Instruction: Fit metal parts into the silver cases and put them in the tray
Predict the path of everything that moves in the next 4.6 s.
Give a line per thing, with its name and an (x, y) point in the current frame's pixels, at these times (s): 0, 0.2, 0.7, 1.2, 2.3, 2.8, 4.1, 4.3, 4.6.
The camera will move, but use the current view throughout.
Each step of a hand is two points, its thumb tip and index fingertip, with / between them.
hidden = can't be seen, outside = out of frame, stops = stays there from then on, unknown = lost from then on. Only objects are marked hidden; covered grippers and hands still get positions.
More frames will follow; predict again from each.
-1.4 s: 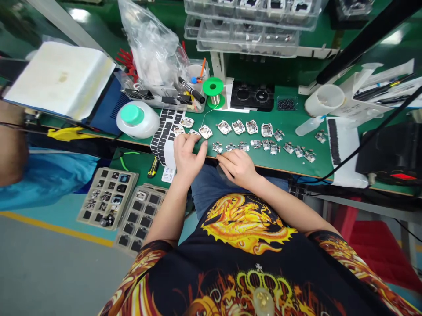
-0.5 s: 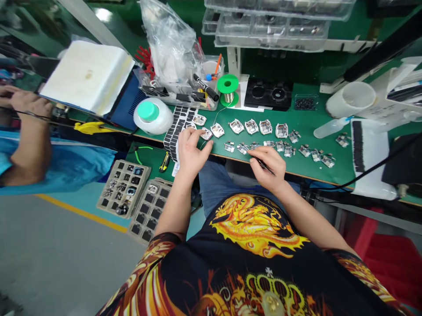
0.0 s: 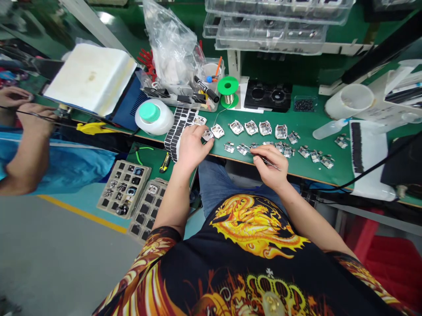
bunch of silver cases: (207, 134) (210, 130) (216, 130) (192, 117) (194, 116) (189, 129) (138, 173) (138, 192) (143, 197)
left hand: (211, 140)/(209, 131) (215, 136)/(213, 126) (220, 136)/(222, 123) (201, 122)/(196, 108) (200, 124)/(198, 109) (194, 137)/(196, 122) (148, 178)/(147, 162) (145, 196)/(141, 186) (150, 201)/(145, 193)

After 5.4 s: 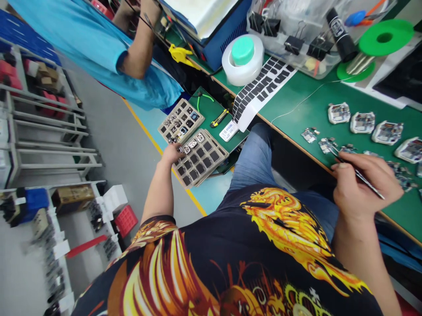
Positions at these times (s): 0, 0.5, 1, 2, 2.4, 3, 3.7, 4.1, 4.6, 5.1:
bunch of silver cases: (181, 149) (179, 154) (175, 158) (189, 144) (197, 139) (212, 158) stops
silver case: (339, 112) (339, 112) (339, 112) (339, 112) (339, 112) (339, 112) (337, 118) (335, 117) (336, 112) (314, 115)
left hand: (185, 156)/(182, 147) (183, 159)/(181, 152) (180, 159)/(177, 158) (191, 148)/(188, 144) (195, 145)/(192, 142) (209, 139)/(202, 143) (341, 129)/(338, 108) (338, 125)/(335, 112) (344, 121)/(336, 109) (320, 128)/(319, 106)
right hand: (340, 164)/(342, 153) (337, 164)/(342, 153) (338, 163)/(340, 153) (338, 162)/(341, 153) (338, 163)/(341, 154) (347, 166)/(339, 159) (352, 166)/(343, 159) (347, 166)/(339, 160) (340, 166)/(332, 159) (351, 167)/(344, 160)

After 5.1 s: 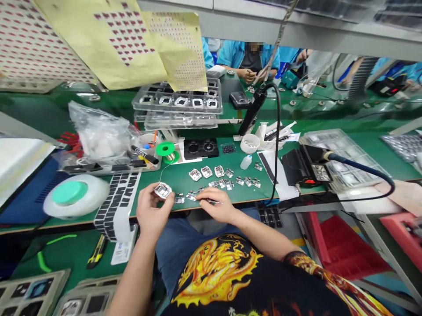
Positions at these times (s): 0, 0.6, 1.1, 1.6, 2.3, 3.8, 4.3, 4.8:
metal tweezers: (208, 200) (204, 208) (205, 209) (208, 208) (207, 210) (198, 220) (202, 223) (204, 222)
silver case: (163, 190) (176, 202) (179, 205) (181, 205) stops
left hand: (172, 194)/(160, 185) (183, 207)/(172, 196) (185, 210)/(173, 199) (188, 210)/(176, 198) (190, 209)/(178, 200) stops
right hand: (200, 201)/(194, 201) (193, 209)/(185, 208) (195, 209)/(188, 209) (197, 207)/(192, 207) (195, 210)/(189, 208) (192, 222)/(181, 219) (192, 220)/(182, 218) (196, 220)/(185, 219)

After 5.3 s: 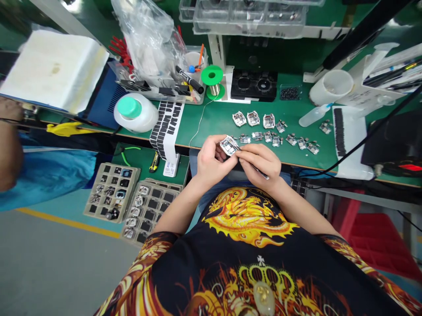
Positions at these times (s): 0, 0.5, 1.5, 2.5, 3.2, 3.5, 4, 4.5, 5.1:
metal tweezers: (253, 165) (257, 162) (257, 157) (236, 165) (240, 165) (241, 167) (243, 146) (245, 140) (264, 143)
silver case: (229, 146) (226, 144) (229, 146) (225, 141) (228, 144) (227, 144) (198, 130) (184, 123) (184, 125)
left hand: (234, 153)/(227, 139) (233, 151)/(224, 138) (235, 152)/(225, 139) (232, 144)/(220, 136) (228, 149)/(224, 137) (229, 148)/(223, 137) (205, 134)/(194, 121) (194, 128)/(182, 118) (243, 127)/(236, 112)
right hand: (242, 161)/(234, 156) (247, 159)/(241, 155) (246, 158)/(242, 153) (233, 165)/(225, 162) (234, 164)/(227, 157) (234, 165)/(227, 156) (235, 141)/(228, 136) (238, 138)/(232, 135) (258, 142)/(254, 135)

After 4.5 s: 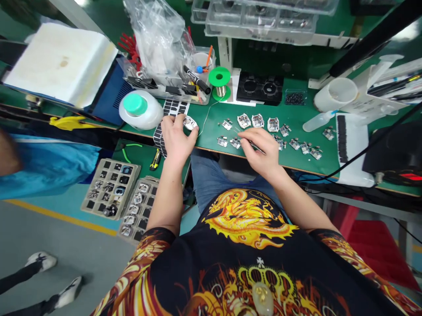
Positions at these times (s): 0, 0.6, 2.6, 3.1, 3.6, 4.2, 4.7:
metal tweezers: (251, 142) (268, 146) hidden (253, 173) (259, 171) (262, 167) (261, 160)
silver case: (244, 121) (245, 120) (221, 146) (222, 148) (228, 150) stops
left hand: (198, 128)/(187, 117) (247, 129)/(240, 114) (236, 155)/(226, 134) (232, 157)/(217, 139) (234, 157)/(224, 140) stops
right hand: (244, 140)/(237, 137) (262, 145)/(258, 137) unknown

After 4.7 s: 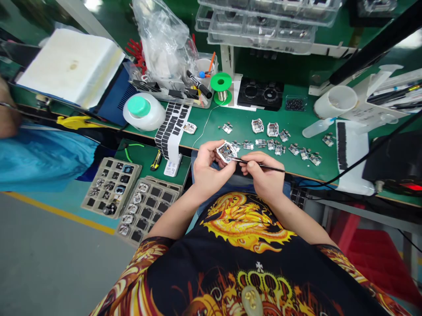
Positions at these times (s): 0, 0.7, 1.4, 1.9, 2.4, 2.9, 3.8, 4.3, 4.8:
metal tweezers: (258, 165) (257, 166) (248, 176) (241, 175) (245, 176) (245, 174) (252, 169) (253, 167) (248, 169)
right hand: (246, 161)/(242, 159) (244, 162)/(240, 159) (236, 170)/(231, 166) (233, 172)/(227, 165) (234, 171)/(227, 165) (235, 170)/(228, 166) (242, 164)/(237, 160) (245, 164)/(239, 160) (242, 168)/(234, 165)

